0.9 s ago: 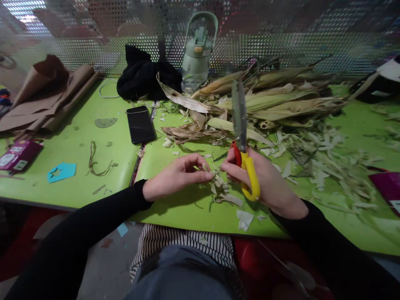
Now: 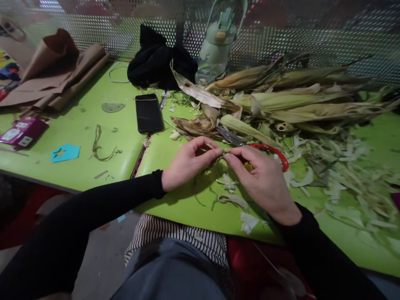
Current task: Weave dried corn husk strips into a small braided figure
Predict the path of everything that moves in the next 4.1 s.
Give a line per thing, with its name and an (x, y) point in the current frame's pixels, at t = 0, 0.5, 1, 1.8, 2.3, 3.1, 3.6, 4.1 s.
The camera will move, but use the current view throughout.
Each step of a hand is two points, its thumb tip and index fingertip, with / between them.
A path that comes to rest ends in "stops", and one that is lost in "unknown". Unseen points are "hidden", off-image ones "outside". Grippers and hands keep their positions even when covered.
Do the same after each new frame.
scissors with red and yellow handles: (249, 148) (249, 148) (249, 148) (249, 148) (247, 150) (258, 168) (257, 173) (256, 174)
small braided corn husk figure: (223, 156) (222, 160) (227, 154) (225, 155) (222, 153) (224, 141) (225, 145) (225, 146)
left hand: (226, 150)/(217, 151) (223, 151)/(216, 155) (234, 153)/(223, 153) (228, 153)/(220, 156) (221, 148)/(217, 149) (219, 135)/(216, 136) (223, 137)/(218, 137) (223, 139)/(218, 140)
right hand: (223, 153)/(221, 157) (221, 154)/(221, 156) (219, 160)/(218, 157) (219, 158)/(216, 156) (255, 166)/(261, 162) (248, 186)/(247, 167) (245, 183)/(248, 172) (245, 182)/(250, 178)

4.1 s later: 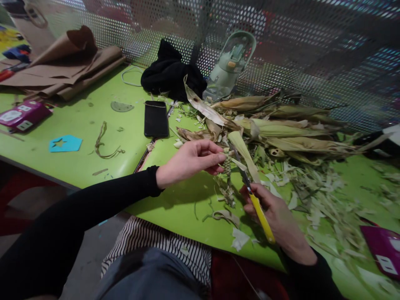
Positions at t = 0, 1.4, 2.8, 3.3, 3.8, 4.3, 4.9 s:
scissors with red and yellow handles: (251, 193) (307, 217) (296, 217) (298, 212) (300, 205) (292, 197) (292, 197)
small braided corn husk figure: (227, 163) (228, 170) (225, 177) (223, 178) (227, 174) (224, 152) (228, 164)
left hand: (227, 156)/(222, 156) (231, 172)/(227, 170) (227, 177)/(221, 173) (224, 180)/(220, 176) (224, 173)/(219, 168) (222, 155)/(225, 145) (226, 166)/(224, 157)
right hand: (239, 199)/(244, 196) (294, 233)/(297, 211) (303, 234)/(300, 208) unknown

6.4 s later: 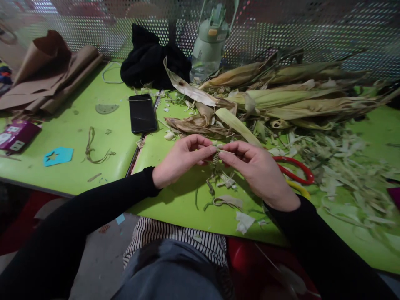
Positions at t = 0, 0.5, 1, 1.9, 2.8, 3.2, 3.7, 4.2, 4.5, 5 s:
scissors with red and yellow handles: (283, 170) (283, 170) (264, 164) hidden (269, 173) (270, 175) (268, 177) (271, 179) (276, 168) (283, 162)
small braided corn husk figure: (216, 155) (219, 155) (213, 149) (212, 139) (221, 153) (223, 155) (223, 157) (224, 157) (222, 151) (222, 151)
left hand: (219, 148)/(211, 147) (220, 151)/(211, 152) (212, 143)/(208, 135) (210, 136)/(206, 124) (221, 153)/(217, 139) (221, 158)/(218, 142) (223, 160)/(218, 142) (222, 161)/(219, 142) (221, 155)/(217, 140) (223, 155)/(215, 145)
right hand: (215, 151)/(217, 154) (214, 152)/(215, 150) (269, 169)/(270, 164) unknown

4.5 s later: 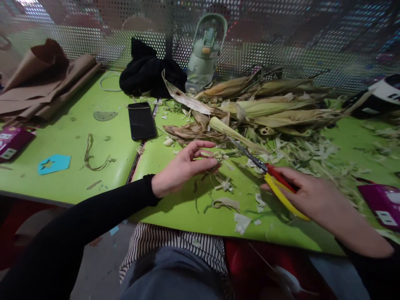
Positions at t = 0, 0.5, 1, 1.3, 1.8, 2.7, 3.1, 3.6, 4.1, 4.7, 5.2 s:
small braided corn husk figure: (219, 157) (219, 157) (218, 159) (218, 155) (220, 158) (214, 159) (221, 148) (216, 153) (213, 156) (215, 155) (225, 142)
left hand: (218, 160)/(214, 146) (220, 160)/(212, 151) (218, 157)/(212, 159) (211, 151)/(216, 155) (220, 159)/(217, 153) (221, 154)/(211, 160) (209, 135)/(214, 146) (219, 149)/(211, 147) (223, 153)/(213, 151) (213, 146)/(213, 149) (206, 135)/(212, 138)
right hand: (261, 180)/(262, 173) (223, 159)/(221, 160) (222, 155)/(223, 161) (222, 152)/(221, 156) (223, 154)/(225, 159) (204, 165)/(205, 163) (217, 152)/(217, 155) (223, 151)/(217, 150) (217, 156)/(223, 171) (221, 150)/(218, 160) (215, 151)/(216, 156)

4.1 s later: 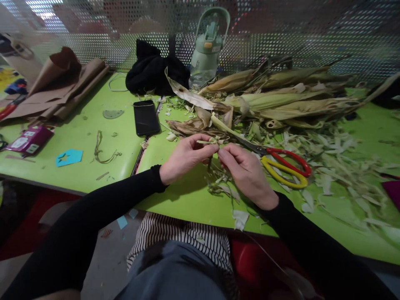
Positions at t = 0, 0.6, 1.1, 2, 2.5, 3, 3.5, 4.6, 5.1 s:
scissors with red and yellow handles: (265, 154) (265, 154) (265, 154) (265, 154) (293, 148) (261, 184) (245, 159) (259, 157) (260, 154)
small braided corn husk figure: (214, 148) (216, 148) (227, 135) (240, 134) (232, 134) (224, 116) (210, 118) (221, 111) (226, 116)
left hand: (224, 145)/(214, 144) (214, 139)/(215, 141) (208, 128)/(214, 131) (237, 124)/(246, 126) (232, 125)/(236, 128) (231, 118)/(235, 121) (221, 123)/(228, 126) (222, 118)/(228, 115) (227, 123)/(232, 121)
right hand: (218, 148)/(225, 164) (222, 142)/(220, 153) (216, 144)/(218, 149) (252, 144)/(251, 148) (283, 160)/(294, 159) (285, 208)/(244, 192) (260, 178)/(236, 173) (280, 174)/(248, 177) unknown

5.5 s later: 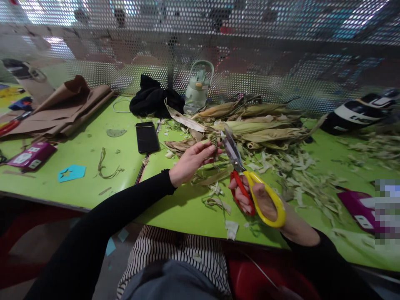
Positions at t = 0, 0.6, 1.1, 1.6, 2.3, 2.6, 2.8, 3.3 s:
scissors with red and yellow handles: (243, 169) (243, 167) (234, 168) stops
small braided corn husk figure: (216, 142) (213, 141) (226, 161) (247, 150) (207, 99) (200, 117) (214, 120) (303, 141)
left hand: (216, 147)/(219, 146) (213, 145)/(220, 145) (231, 161)/(229, 165) (225, 187)/(226, 184) (224, 193)/(222, 190) (223, 192)/(220, 191) (223, 193)/(220, 191) (193, 152)/(197, 151)

